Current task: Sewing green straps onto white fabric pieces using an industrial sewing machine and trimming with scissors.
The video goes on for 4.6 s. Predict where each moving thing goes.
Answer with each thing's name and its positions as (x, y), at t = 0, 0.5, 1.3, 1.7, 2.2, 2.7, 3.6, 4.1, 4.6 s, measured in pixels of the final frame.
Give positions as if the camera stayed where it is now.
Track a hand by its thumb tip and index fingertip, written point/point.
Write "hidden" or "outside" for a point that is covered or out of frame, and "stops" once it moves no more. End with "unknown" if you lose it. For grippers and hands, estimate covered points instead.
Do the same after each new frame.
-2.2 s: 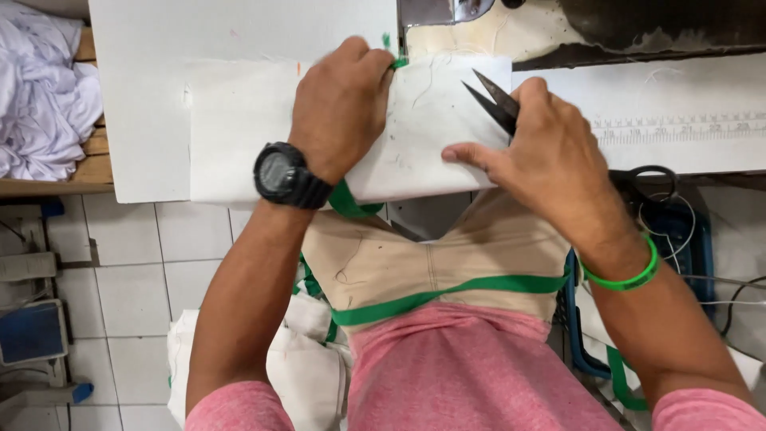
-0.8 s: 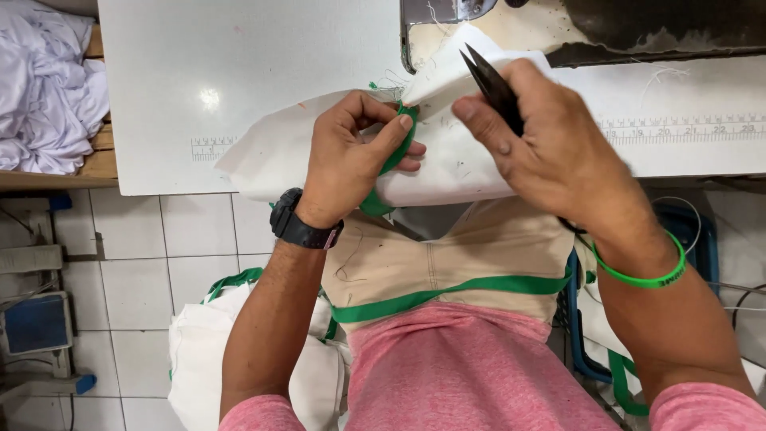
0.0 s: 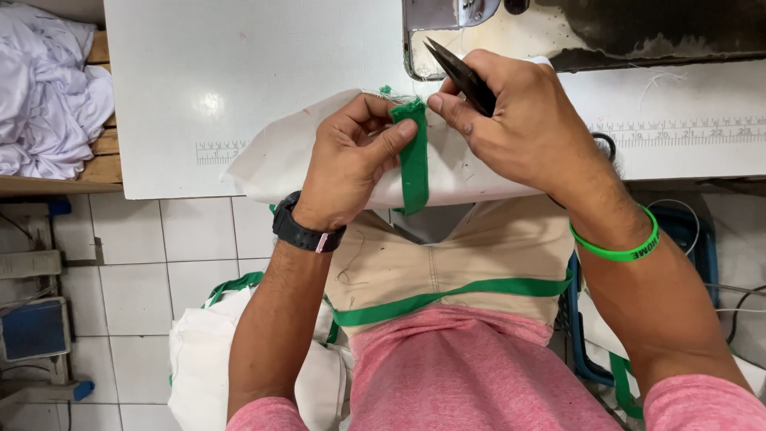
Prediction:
black scissors: (479, 93) (469, 94) (457, 104) (511, 96) (496, 168) (508, 238) (515, 232) (523, 220) (650, 41)
white fabric piece: (443, 162) (443, 170) (337, 164) (442, 160) (439, 162) (455, 139) (487, 135) (504, 105) (452, 119)
green strap: (413, 162) (409, 132) (420, 107) (405, 184) (400, 174) (401, 169) (433, 175) (447, 156) (373, 154)
left hand: (410, 128)/(400, 121) (418, 116)/(408, 103) (418, 113)/(415, 128) (416, 109)/(413, 123) (411, 119)/(402, 132) (401, 139)/(442, 99) (414, 188)/(466, 119) (416, 160)/(466, 70) (370, 146)/(360, 68)
right hand: (436, 103)/(455, 102) (434, 109)/(460, 109) (439, 104)/(472, 110) (449, 103)/(496, 100) (450, 152)/(453, 140) (461, 196)/(465, 202) (457, 171)/(465, 191) (465, 140)/(475, 167) (654, 62)/(659, 12)

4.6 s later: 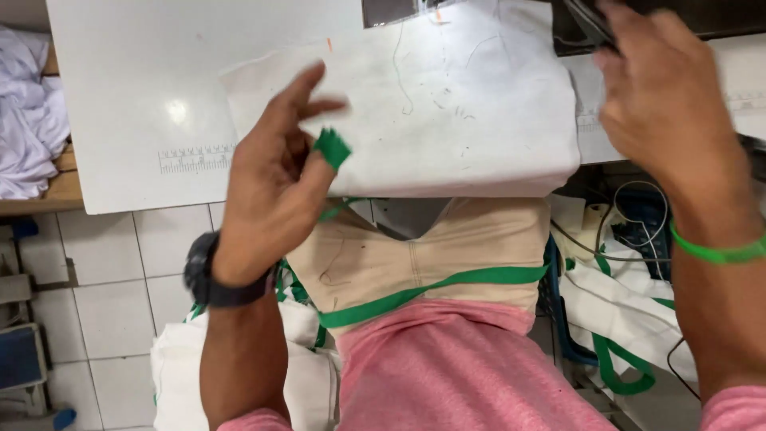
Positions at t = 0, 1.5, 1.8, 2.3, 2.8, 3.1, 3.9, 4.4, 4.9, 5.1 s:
black scissors: (601, 31) (648, 38) stops
white fabric piece: (413, 114) (413, 117) (405, 109) (389, 111) (384, 115) (346, 115) stops
green strap: (332, 151) (362, 162) (362, 162) (362, 162) (362, 162) (362, 162) (452, 244) (420, 199) (407, 173) (425, 145)
left hand: (334, 144)/(317, 67) (385, 38)/(409, 8) (401, 21)/(403, 21) (353, 101)/(338, 61) (345, 66)/(331, 21) (347, 139)/(328, 116) (405, 316)/(431, 232) (379, 157)/(378, 164) (377, 42)/(370, 43) (402, 11)/(397, 17)
right hand: (604, 51)/(604, 3) (431, 159)/(435, 91) (434, 158)/(439, 94) (440, 145)/(445, 66) (435, 110)/(445, 38) (435, 189)/(453, 198) (504, 210)/(500, 218) (477, 210)/(481, 226) (439, 275)/(434, 272) (446, 250)/(441, 231)

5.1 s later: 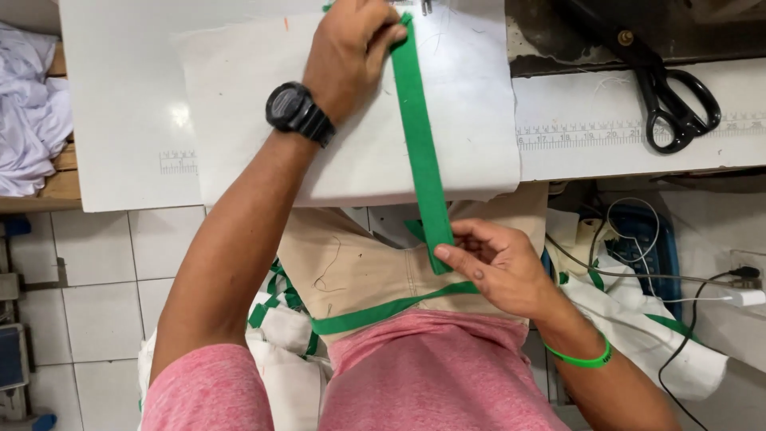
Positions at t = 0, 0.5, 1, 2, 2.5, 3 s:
green strap: (421, 150) (410, 137) (405, 144) (397, 150) (406, 143) (406, 144)
left hand: (403, 20)/(397, 25) (393, 24)/(384, 27) (395, 30)/(374, 36) (397, 26)/(359, 37) unknown
right hand: (440, 255)/(435, 236) (432, 254)/(428, 245) (426, 259)/(424, 249) (414, 266)/(410, 250) (426, 254)/(424, 250) (430, 259)/(436, 256)

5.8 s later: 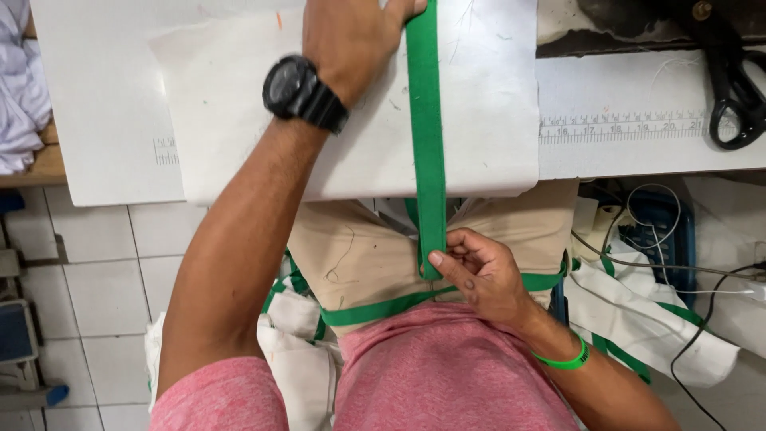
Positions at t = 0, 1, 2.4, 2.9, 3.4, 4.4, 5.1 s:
white fabric piece: (365, 117) (402, 140) (393, 126) (391, 122) (411, 150) (383, 178) (385, 165)
green strap: (427, 144) (454, 105) (460, 93) (460, 103) (464, 133) (462, 217) (460, 201)
left hand: outside/(383, 17) (463, 51)/(450, 2) (468, 17)/outside (462, 3)/outside (417, 87)/(413, 56) (420, 248)/(418, 236) (437, 264)/(425, 247)
right hand: (433, 258)/(429, 254) (478, 137)/(497, 68) (506, 153)/(522, 63) (459, 146)/(465, 59) (498, 263)/(507, 248) (461, 309)/(460, 296) (454, 298)/(454, 294)

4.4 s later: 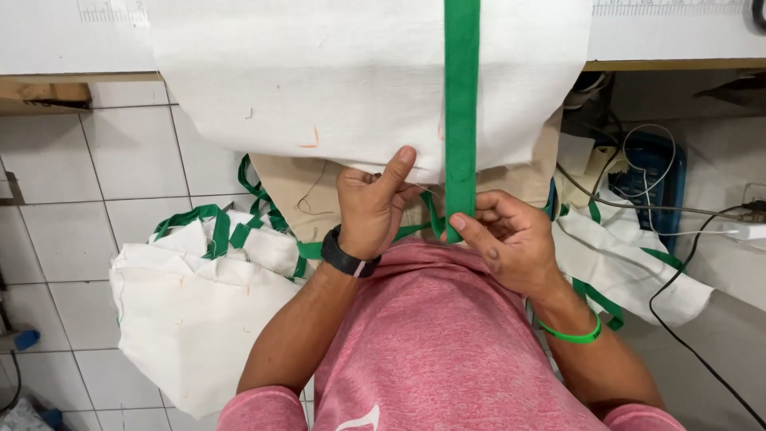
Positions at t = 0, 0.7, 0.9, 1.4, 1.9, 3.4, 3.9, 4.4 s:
white fabric piece: (371, 72) (373, 70) (370, 68) (368, 19) outside outside outside outside
green strap: (461, 108) (458, 103) (456, 97) (466, 26) outside outside outside outside
left hand: (411, 152)/(409, 141) (427, 184)/(414, 167) (434, 186)/(411, 184) (447, 176)/(395, 212) (440, 66)/(428, 28) unknown
right hand: (454, 219)/(453, 206) (446, 210)/(446, 207) (449, 209)/(450, 207) (482, 74)/(483, 48) (478, 63)/(469, 38) outside (470, 128)/(488, 82) (455, 163)/(456, 163)

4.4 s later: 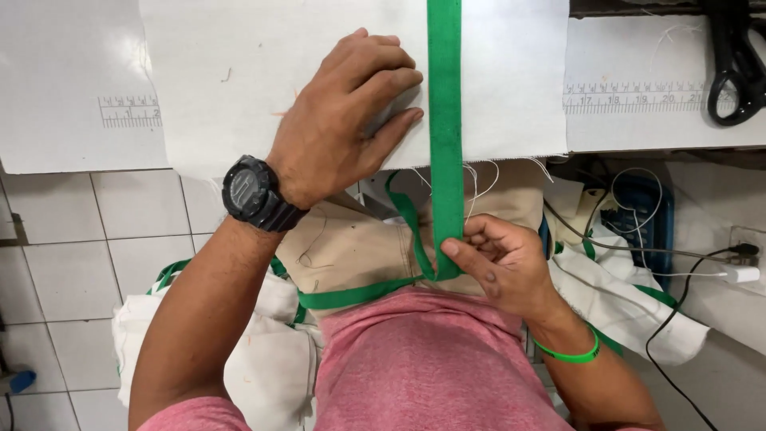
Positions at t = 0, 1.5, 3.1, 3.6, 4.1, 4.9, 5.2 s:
white fabric piece: (311, 48) (302, 38) outside outside (360, 53) stops
green strap: (445, 114) (457, 61) outside outside (455, 32) (476, 32) (474, 55)
orange marking chalk: hidden hidden hidden hidden (755, 117) (491, 79) (514, 87)
left hand: (420, 108)/(416, 83) (459, 131)/(448, 53) (453, 137)/(456, 53) (478, 140)/(452, 111) (465, 136)/(447, 132) (449, 132)/(448, 103) (466, 157)/(445, 145)
right hand: (448, 247)/(449, 245) (452, 170)/(459, 134) unknown

